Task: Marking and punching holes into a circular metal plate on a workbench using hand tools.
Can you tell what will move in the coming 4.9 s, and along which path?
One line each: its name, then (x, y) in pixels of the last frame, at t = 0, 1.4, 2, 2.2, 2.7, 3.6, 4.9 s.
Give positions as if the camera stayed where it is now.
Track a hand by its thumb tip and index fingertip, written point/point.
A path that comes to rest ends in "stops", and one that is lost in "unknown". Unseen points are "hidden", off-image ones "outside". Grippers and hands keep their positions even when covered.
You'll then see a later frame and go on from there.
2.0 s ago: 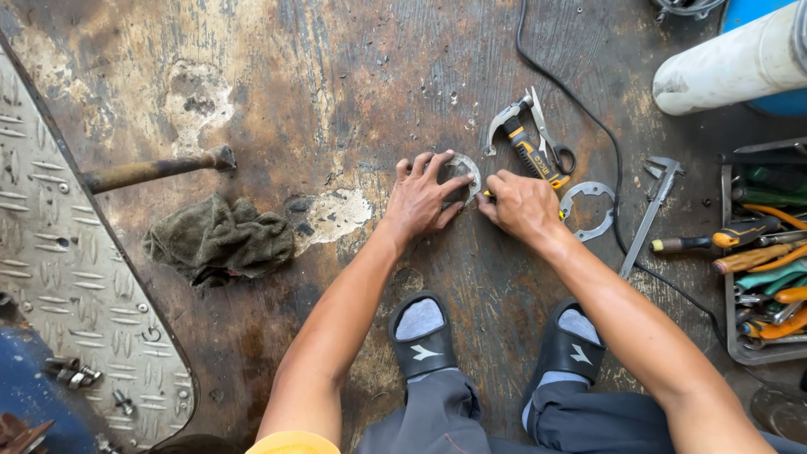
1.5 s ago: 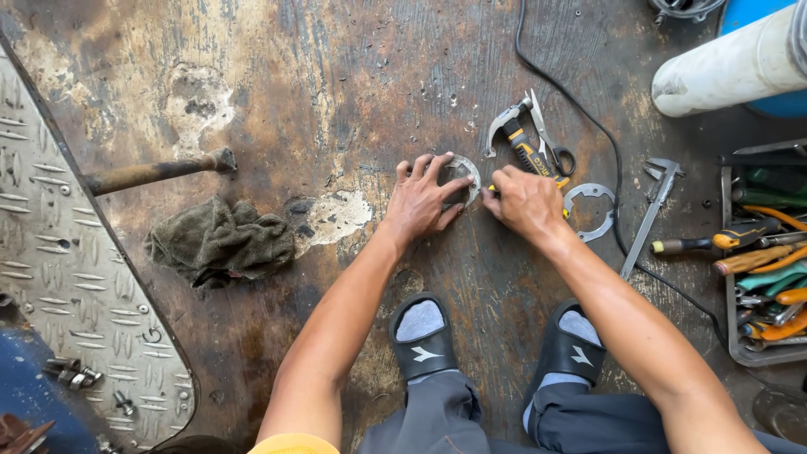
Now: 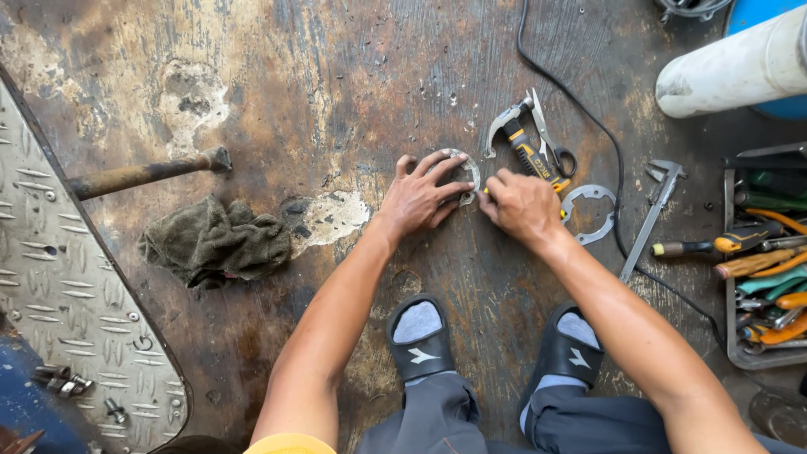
left hand: (455, 201)/(466, 185) (455, 203)/(466, 187) (455, 202)/(465, 187) (455, 201)/(465, 186) (454, 203)/(465, 187) (454, 203)/(464, 187) (452, 204)/(461, 168)

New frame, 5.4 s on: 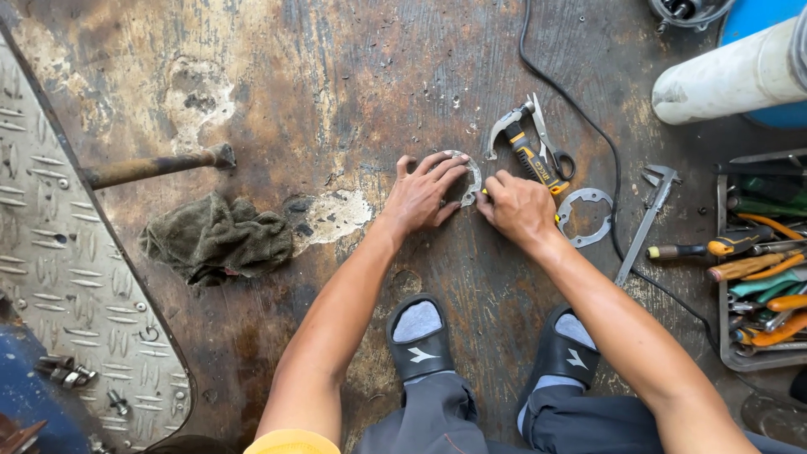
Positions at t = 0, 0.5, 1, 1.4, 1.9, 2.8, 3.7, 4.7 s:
yellow utility knife: (516, 204) (522, 185) (519, 193) (512, 202) (514, 199) (518, 198) stops
right hand: (483, 198)/(498, 197) (493, 179)/(512, 177) (485, 185)/(503, 184) (481, 195)/(494, 195) (483, 193)/(497, 192) (485, 190)/(500, 190) stops

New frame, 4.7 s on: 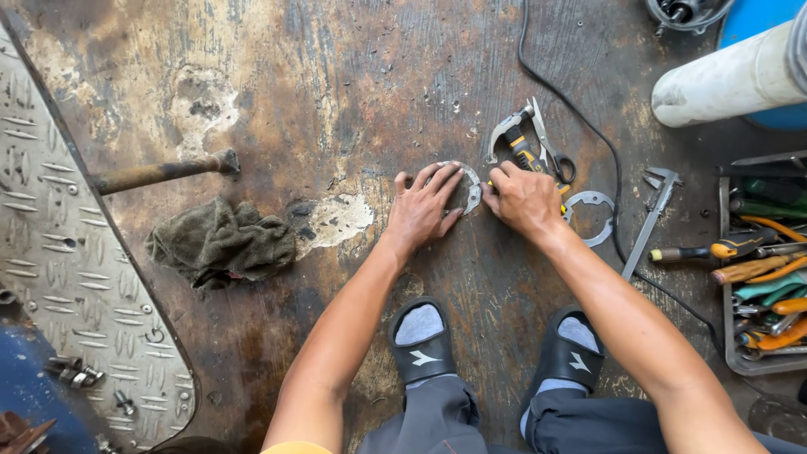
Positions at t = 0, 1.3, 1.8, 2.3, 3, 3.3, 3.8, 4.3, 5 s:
round metal plate with grey gasket: (453, 189) (450, 187) (453, 189) (452, 189) (453, 179) (452, 176) (451, 170) stops
yellow utility knife: (521, 197) (519, 200) (518, 213) (510, 223) (526, 195) (528, 192) (514, 213) stops
claw hammer with black and yellow handle: (523, 153) (523, 153) (523, 153) (523, 153) (523, 153) (523, 153) (526, 146) (513, 197) (513, 203)
left hand: (459, 211)/(461, 170) (457, 211)/(459, 170) (446, 209)/(457, 173) (445, 209)/(456, 173) (449, 195)/(447, 160) (441, 191)/(440, 157) (443, 185)/(430, 148) stops
right hand: (488, 191)/(503, 189) (485, 194)/(499, 192) (482, 208)/(500, 205) (475, 212)/(490, 211) (494, 191)/(510, 192) (499, 187)/(512, 183) (521, 170)/(537, 145) (508, 205)/(507, 180) (510, 209)/(510, 195)

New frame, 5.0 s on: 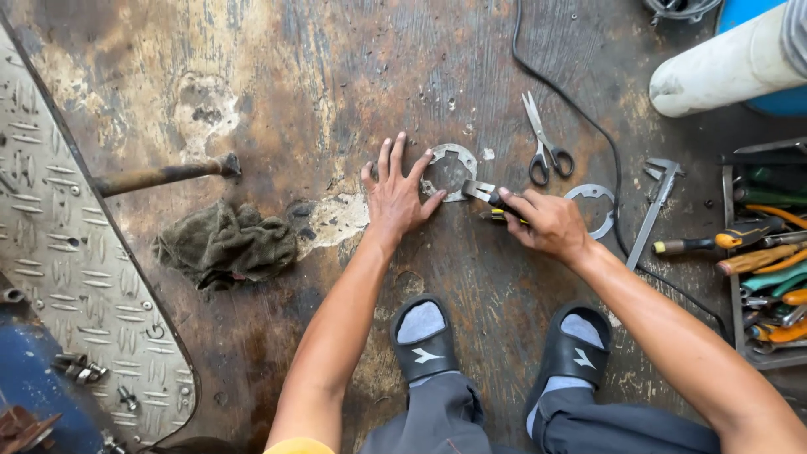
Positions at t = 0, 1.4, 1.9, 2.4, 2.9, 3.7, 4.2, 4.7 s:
round metal plate with grey gasket: (449, 173) (447, 183) (448, 197) (450, 195) stops
yellow utility knife: (502, 214) (529, 211) (518, 210) (515, 208) (511, 207) (515, 202) (515, 203) (514, 209)
claw hammer with black and yellow handle: (507, 204) (529, 167) stops
left hand: (443, 193)/(428, 154) (451, 201)/(446, 143) (453, 215)/(453, 172) (455, 209)/(457, 169) (458, 210)/(460, 170) (458, 210)/(469, 188) (458, 210)/(470, 192) unknown
right hand: (507, 211)/(506, 197) (511, 208)/(526, 199) (498, 209)/(502, 197) (491, 207)/(503, 201) (486, 207)/(500, 201) (488, 202)/(505, 200) (489, 205)/(504, 201) (485, 211)/(502, 207)

